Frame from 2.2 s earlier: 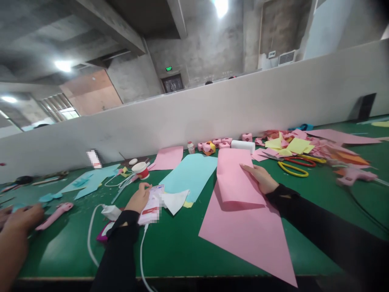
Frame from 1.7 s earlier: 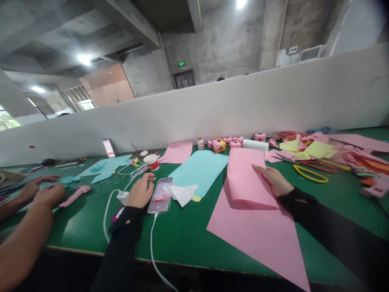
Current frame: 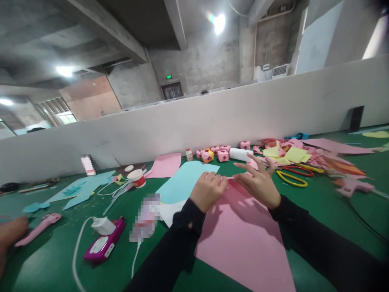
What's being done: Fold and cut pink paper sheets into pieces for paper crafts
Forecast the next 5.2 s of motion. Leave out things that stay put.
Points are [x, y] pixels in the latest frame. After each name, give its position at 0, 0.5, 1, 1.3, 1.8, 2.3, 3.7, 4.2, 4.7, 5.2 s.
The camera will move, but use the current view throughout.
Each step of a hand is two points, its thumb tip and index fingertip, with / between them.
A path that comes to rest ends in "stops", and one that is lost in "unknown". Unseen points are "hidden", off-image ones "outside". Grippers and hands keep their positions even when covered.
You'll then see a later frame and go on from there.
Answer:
small pink paper sheet: [233, 186] [221, 182] [220, 181] [226, 174] [227, 178] [225, 175] [236, 203] [227, 185] [232, 182] [227, 177]
left hand: [225, 186]/[223, 183] [177, 223]/[167, 204] [210, 196]/[202, 183] [228, 181]/[229, 178] [223, 183]/[227, 184] [211, 174]/[212, 175] [214, 180]/[208, 189] [211, 174]/[210, 179] [226, 187]/[232, 185] [234, 191]/[231, 200]
right hand: [237, 176]/[238, 179] [235, 178]/[237, 182] [236, 177]/[238, 182] [235, 178]/[239, 182] [231, 183]/[230, 183] [242, 171]/[240, 172] [243, 176]/[247, 180] [242, 172]/[238, 165] [234, 172]/[241, 192] [237, 173]/[240, 191]

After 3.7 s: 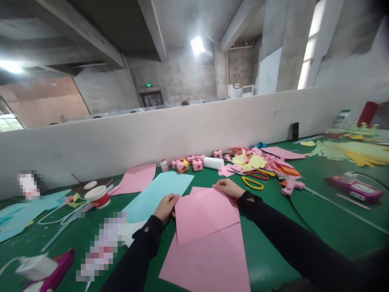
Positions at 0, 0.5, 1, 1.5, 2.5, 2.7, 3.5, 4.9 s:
small pink paper sheet: [205, 214] [196, 197] [198, 193] [195, 189] [195, 189] [195, 188] [191, 190] [188, 191]
left hand: [183, 193]/[179, 202] [180, 187]/[180, 192] [193, 199]/[197, 197] [201, 202]/[200, 211] [195, 190]/[190, 204] [196, 190]/[193, 203] [195, 190]/[192, 203] [198, 193]/[195, 202]
right hand: [212, 186]/[216, 190] [208, 182]/[206, 176] [200, 184]/[207, 203] [204, 184]/[207, 202] [198, 188]/[205, 202] [198, 189]/[205, 203] [200, 187]/[204, 205] [199, 191]/[203, 210]

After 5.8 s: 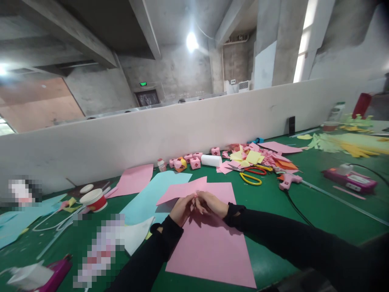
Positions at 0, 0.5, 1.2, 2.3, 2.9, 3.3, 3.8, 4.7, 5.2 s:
small pink paper sheet: [182, 191] [182, 191] [184, 190] [193, 188] [197, 186] [200, 187] [205, 185] [214, 185] [211, 186]
right hand: [197, 191]/[200, 212] [197, 193]/[201, 210] [196, 191]/[201, 209] [194, 190]/[200, 210] [194, 192]/[197, 210] [195, 188]/[201, 208] [198, 186]/[200, 208] [200, 186]/[202, 203] [197, 191]/[200, 204]

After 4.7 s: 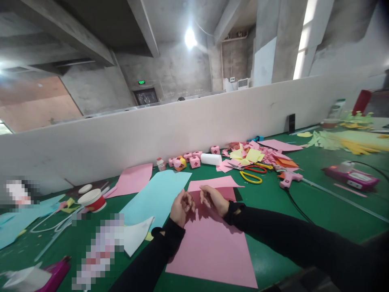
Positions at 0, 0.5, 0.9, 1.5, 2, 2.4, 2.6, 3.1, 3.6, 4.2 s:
small pink paper sheet: [214, 184] [211, 185] [211, 185] [208, 184] [194, 187] [190, 197] [193, 196] [188, 201] stops
left hand: [187, 187]/[190, 204] [195, 192]/[195, 203] [196, 197]/[198, 204] [196, 193]/[196, 201] [214, 209]/[211, 216] [212, 215]/[217, 213] [212, 215]/[211, 214] [211, 217]/[214, 222] [213, 219]/[213, 225] [215, 223]/[213, 230]
right hand: [199, 186]/[202, 203] [196, 190]/[200, 203] [197, 195]/[199, 203] [197, 193]/[201, 200] [201, 193]/[208, 197] [207, 207]/[213, 210] [210, 207]/[215, 208] [211, 208]/[207, 195] [209, 209]/[210, 199] [208, 206]/[207, 195]

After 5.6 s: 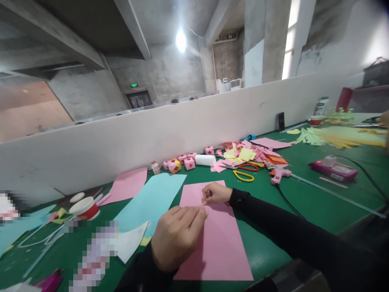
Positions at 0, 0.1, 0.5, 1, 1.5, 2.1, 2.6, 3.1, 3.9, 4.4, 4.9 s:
small pink paper sheet: [196, 204] [194, 202] [184, 208] [185, 201] [183, 200] [189, 197] [185, 219] [185, 222] [194, 225] [203, 211] hidden
large pink paper sheet: [213, 230] [213, 230] [213, 230] [213, 230] [217, 219] [215, 219] [217, 222] stops
left hand: [201, 215]/[206, 215] [197, 212]/[201, 211] [167, 176]/[164, 183] [212, 216]/[215, 209] [208, 209]/[209, 211] [202, 202]/[203, 206] [166, 175]/[166, 178] [172, 189]/[172, 188] [187, 200]/[189, 189] stops
right hand: [202, 207]/[206, 203] [202, 206]/[206, 203] [199, 186]/[201, 189] [198, 193]/[198, 194] [208, 206]/[202, 197] [205, 205]/[198, 188] [198, 199]/[197, 195] [199, 203]/[205, 203] [205, 198]/[199, 192] [212, 177]/[203, 170] unknown

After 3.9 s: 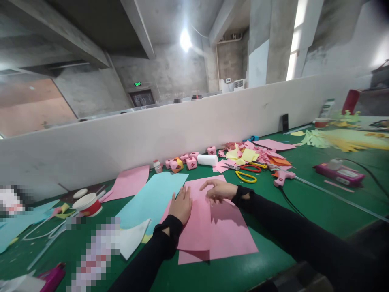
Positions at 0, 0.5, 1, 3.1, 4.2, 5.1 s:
small pink paper sheet: [195, 224] [205, 211] hidden [193, 204] [184, 199] [184, 193]
left hand: [189, 199]/[191, 188] [188, 201]/[191, 190] [190, 200]/[190, 189] [185, 184]/[191, 189] [177, 183]/[176, 194] [185, 187]/[182, 194]
right hand: [207, 198]/[201, 191] [215, 176]/[206, 170] unknown

